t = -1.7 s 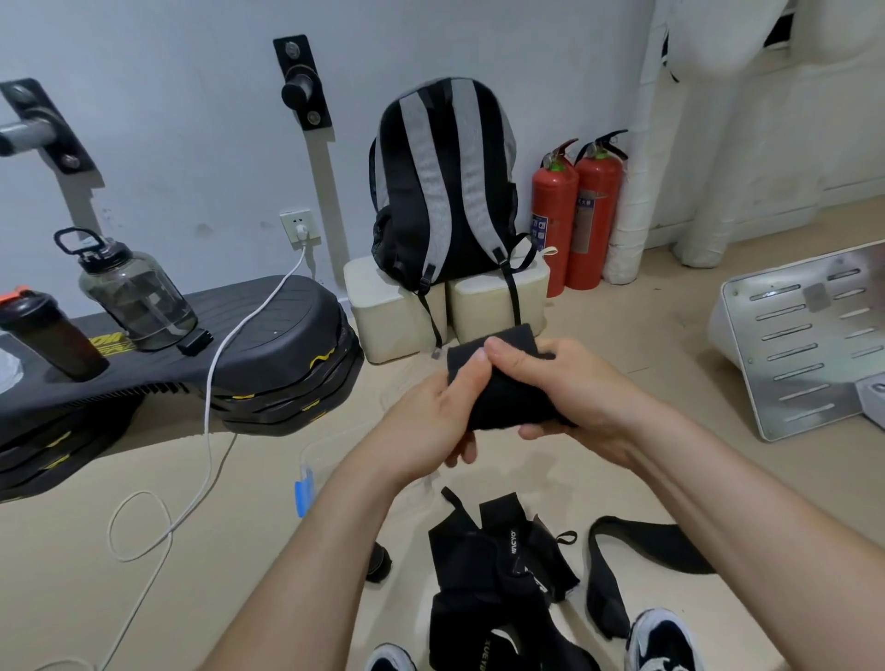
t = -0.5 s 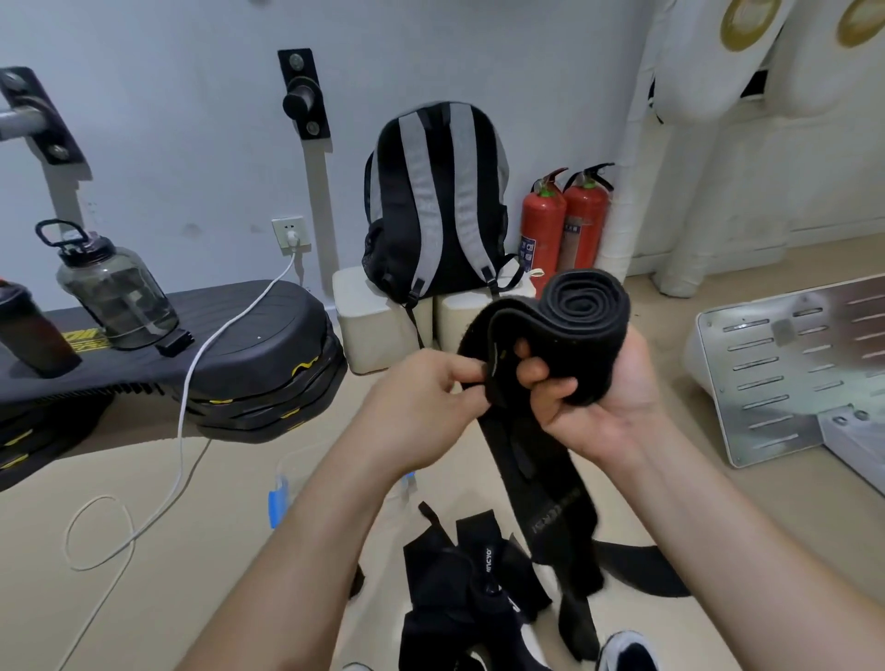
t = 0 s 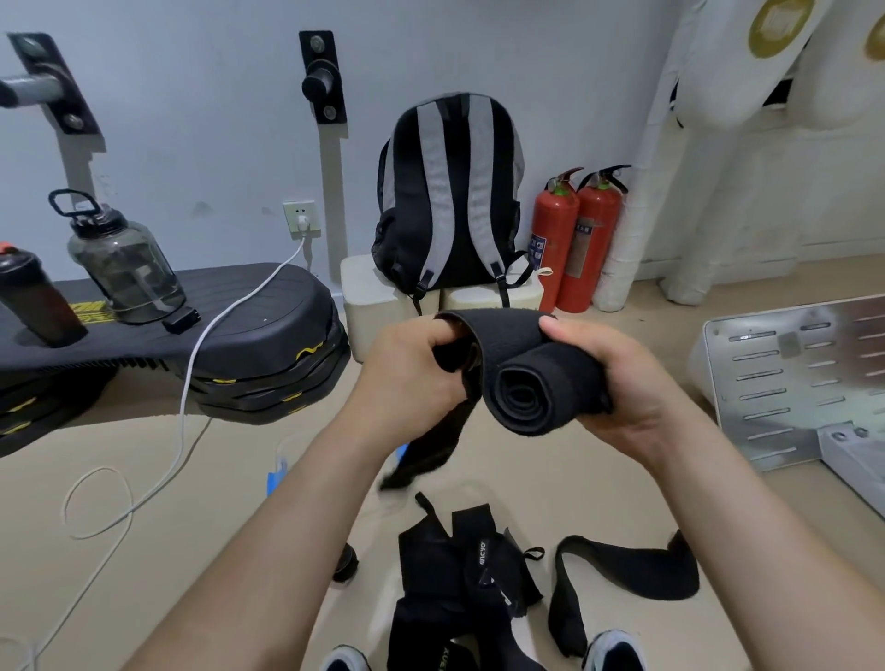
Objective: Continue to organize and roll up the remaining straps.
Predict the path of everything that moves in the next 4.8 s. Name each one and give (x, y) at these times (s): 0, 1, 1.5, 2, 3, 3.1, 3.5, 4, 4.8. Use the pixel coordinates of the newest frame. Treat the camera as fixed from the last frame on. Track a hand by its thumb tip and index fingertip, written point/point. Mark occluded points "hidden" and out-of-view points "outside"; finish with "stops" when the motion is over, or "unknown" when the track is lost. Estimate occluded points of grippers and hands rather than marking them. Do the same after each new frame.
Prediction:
black BOKEERSI wrap: (532, 376) (605, 383) (535, 406) (513, 397) (488, 370) (488, 372) (490, 353) (490, 374) (483, 374)
left hand: (482, 370)/(497, 333) (379, 392)/(393, 368) (515, 433)/(553, 365) (435, 378)/(433, 390) (509, 371)/(497, 352) (503, 372)/(498, 352) (517, 406)/(498, 338) (493, 348)/(492, 368) (507, 408)/(492, 339)
right hand: (532, 328)/(505, 337) (576, 383)/(541, 394) (528, 384)/(516, 393) (510, 360)/(503, 380) (506, 389)/(492, 369) (501, 379)/(496, 377) (502, 340)/(499, 358) (495, 372)/(489, 351) (494, 345)/(479, 356)

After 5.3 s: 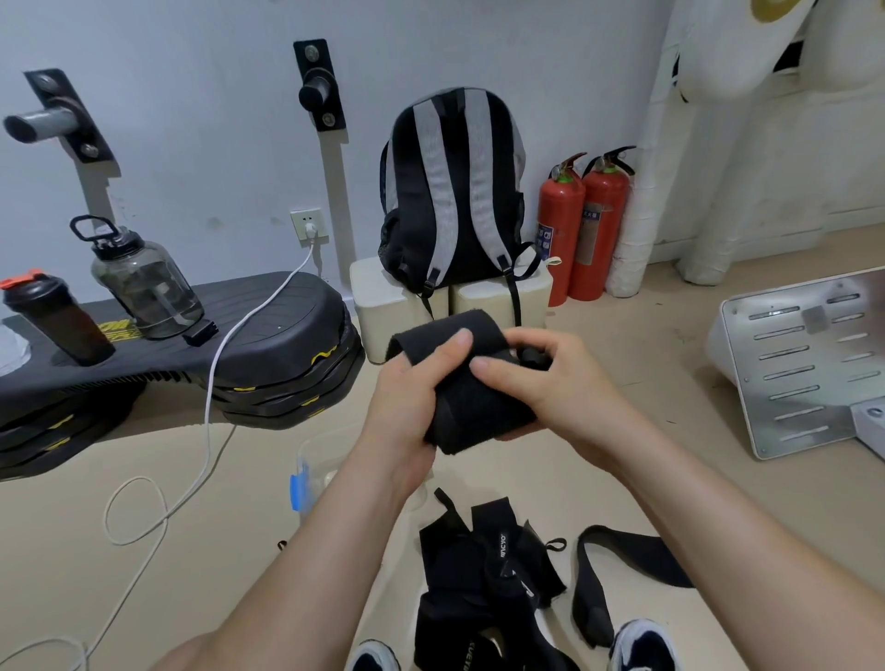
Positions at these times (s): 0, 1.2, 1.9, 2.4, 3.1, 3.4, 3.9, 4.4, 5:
black BOKEERSI wrap: (470, 383) (472, 324) (496, 357) (484, 335) (479, 332) (478, 326) (468, 343) (513, 334) (510, 332)
left hand: (473, 346)/(479, 339) (473, 359)/(467, 322) (464, 337)/(488, 339) (464, 359)/(477, 347) (472, 370)/(464, 308) (456, 357)/(464, 325) (471, 340)/(466, 336) (483, 372)/(472, 314) (475, 343)/(474, 347)
right hand: (469, 362)/(467, 350) (486, 343)/(496, 347) (503, 323)/(545, 290) (510, 328)/(511, 300) (508, 288)/(481, 304) (513, 282)/(487, 319) (503, 306)/(468, 359) (505, 320)/(487, 310) (552, 309)/(467, 308)

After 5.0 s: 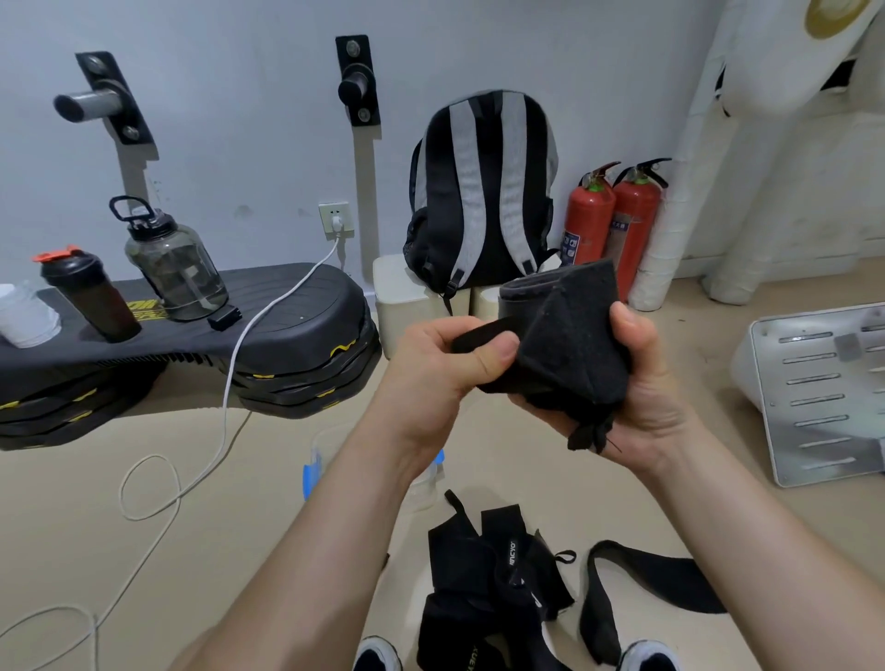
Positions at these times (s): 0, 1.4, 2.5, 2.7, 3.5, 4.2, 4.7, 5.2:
black BOKEERSI wrap: (560, 339) (543, 355) (481, 411) (483, 407) (507, 379) (290, 466) (293, 593) (280, 587)
black XTEP wrist wrap: (458, 552) (458, 552) (458, 552) (458, 552) (458, 552) (458, 552) (458, 552) (456, 531)
left hand: (520, 347)/(518, 351) (512, 349)/(515, 350) (486, 330)/(467, 333) (487, 317)/(481, 353) (521, 340)/(514, 338) (311, 427)/(300, 408) (297, 611)/(295, 568) (321, 607)/(339, 574)
right hand: (616, 318)/(516, 312) (533, 356)/(529, 309) (468, 406)/(488, 370) (458, 396)/(484, 363) (520, 321)/(491, 343) (315, 444)/(303, 425) (348, 548)/(353, 516) (413, 549)/(422, 521)

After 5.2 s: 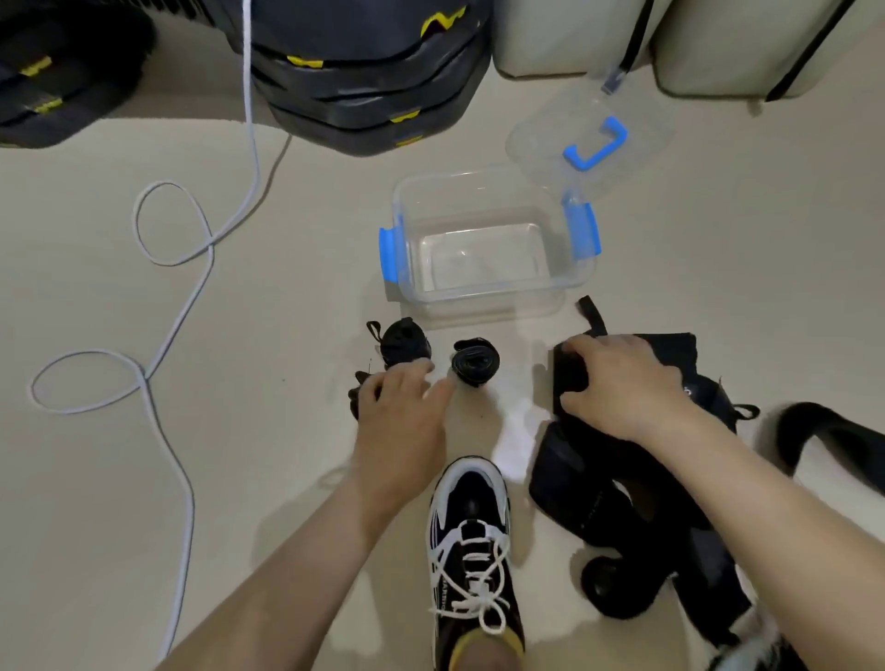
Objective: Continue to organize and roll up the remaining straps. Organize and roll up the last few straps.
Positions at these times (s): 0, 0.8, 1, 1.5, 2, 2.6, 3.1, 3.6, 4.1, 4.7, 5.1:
black BOKEERSI wrap: (361, 397) (413, 427) stops
black wrist wrap with white MCYO label: (698, 401) (725, 365) outside outside outside outside hidden hidden outside outside hidden
black XTEP wrist wrap: (608, 362) (810, 317) outside hidden hidden hidden hidden hidden hidden hidden hidden
black wrist wrap with yellow lettering: (608, 505) (715, 545) outside stops
left hand: (417, 427)/(440, 391) (689, 448)/(686, 444) outside unknown
right hand: (558, 384)/(566, 343) outside unknown

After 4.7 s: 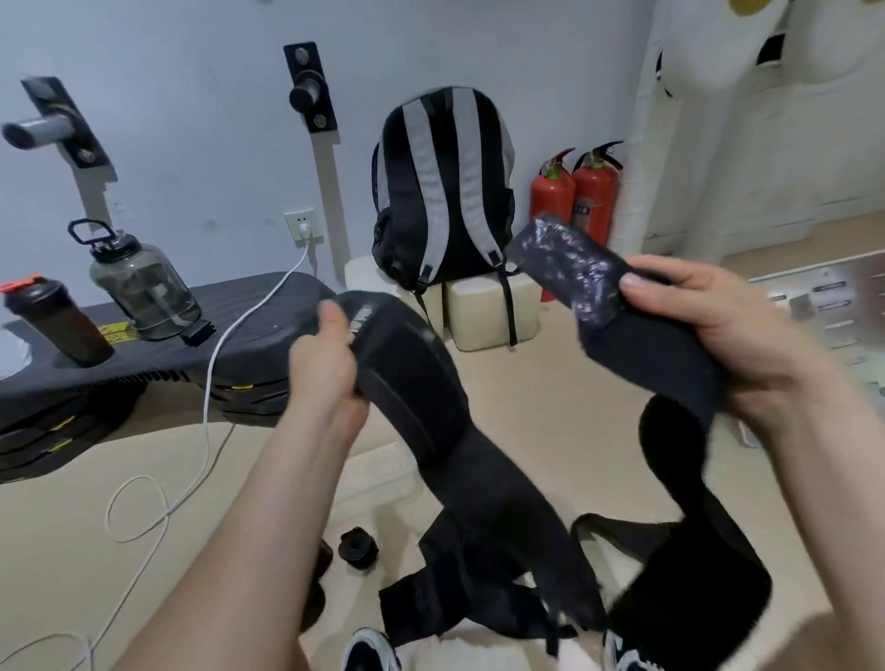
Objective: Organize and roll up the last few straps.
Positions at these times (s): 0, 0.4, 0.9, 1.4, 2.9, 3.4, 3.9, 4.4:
black wrist wrap with white MCYO label: (415, 387) (451, 376) (440, 387) (446, 387) (417, 386) (430, 419) (486, 464) (547, 573)
black XTEP wrist wrap: (650, 353) (547, 386) (512, 421) (581, 414) (576, 363) (557, 395) (543, 425) (538, 450)
left hand: (329, 299)/(352, 315) (440, 307)/(464, 302) (466, 319)/(470, 313) (426, 306)/(438, 299) (366, 298)/(383, 295) (428, 316)/(453, 334) (495, 399)/(511, 403) (560, 537)/(571, 554)
right hand: (622, 293)/(582, 271) (527, 340)/(521, 334) (477, 353)/(481, 343) (562, 320)/(567, 300) (568, 265)/(559, 287) (554, 303)/(555, 326) (547, 436)/(569, 389) (560, 466)/(560, 430)

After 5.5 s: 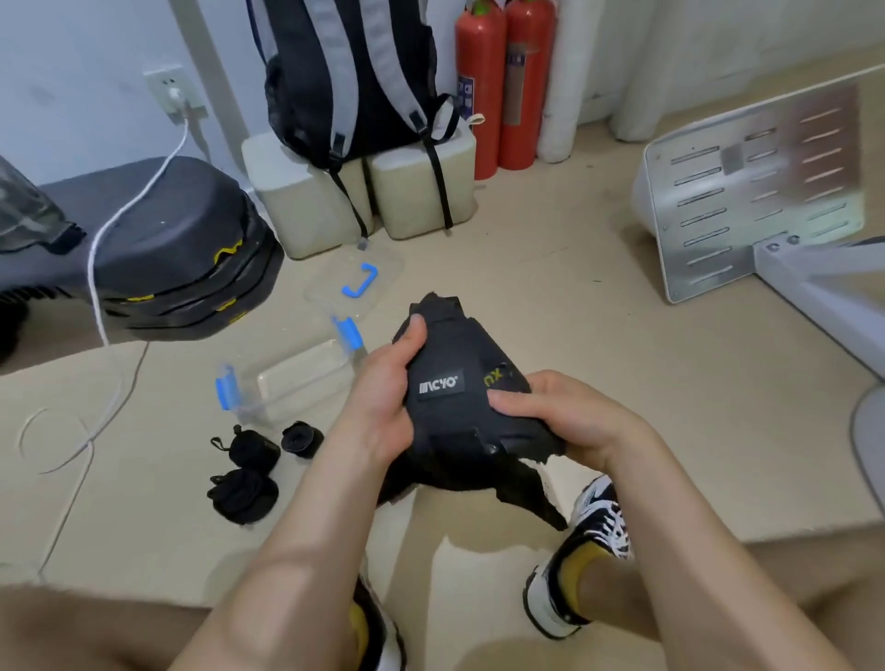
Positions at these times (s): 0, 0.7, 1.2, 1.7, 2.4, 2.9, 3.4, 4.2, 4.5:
black wrist wrap with white MCYO label: (445, 408) (435, 633) (428, 536) (423, 535) (448, 461) (407, 401) (374, 428) (450, 506) (450, 483)
black wrist wrap with yellow lettering: (505, 401) (523, 450) (515, 435) hidden hidden hidden hidden hidden hidden
black wrist wrap with yellow lettering: (407, 441) (407, 441) (407, 441) (464, 433) (474, 328) (475, 379) (468, 403) (519, 374) (518, 379)
left hand: (429, 320)/(464, 334) (451, 550)/(460, 573) (409, 461)/(417, 469) (500, 530)/(504, 530) (458, 411)/(475, 398) (330, 277)/(372, 257) (327, 328)/(345, 322) (443, 453)/(466, 452) (420, 396)/(434, 392)
right hand: (478, 404)/(476, 412) (547, 412)/(561, 384) (526, 419)/(508, 397) (472, 408)/(465, 396) (497, 327)/(480, 293) (452, 388)/(431, 362) (483, 427)/(482, 433) (536, 337)/(521, 339) (535, 334)/(520, 340)

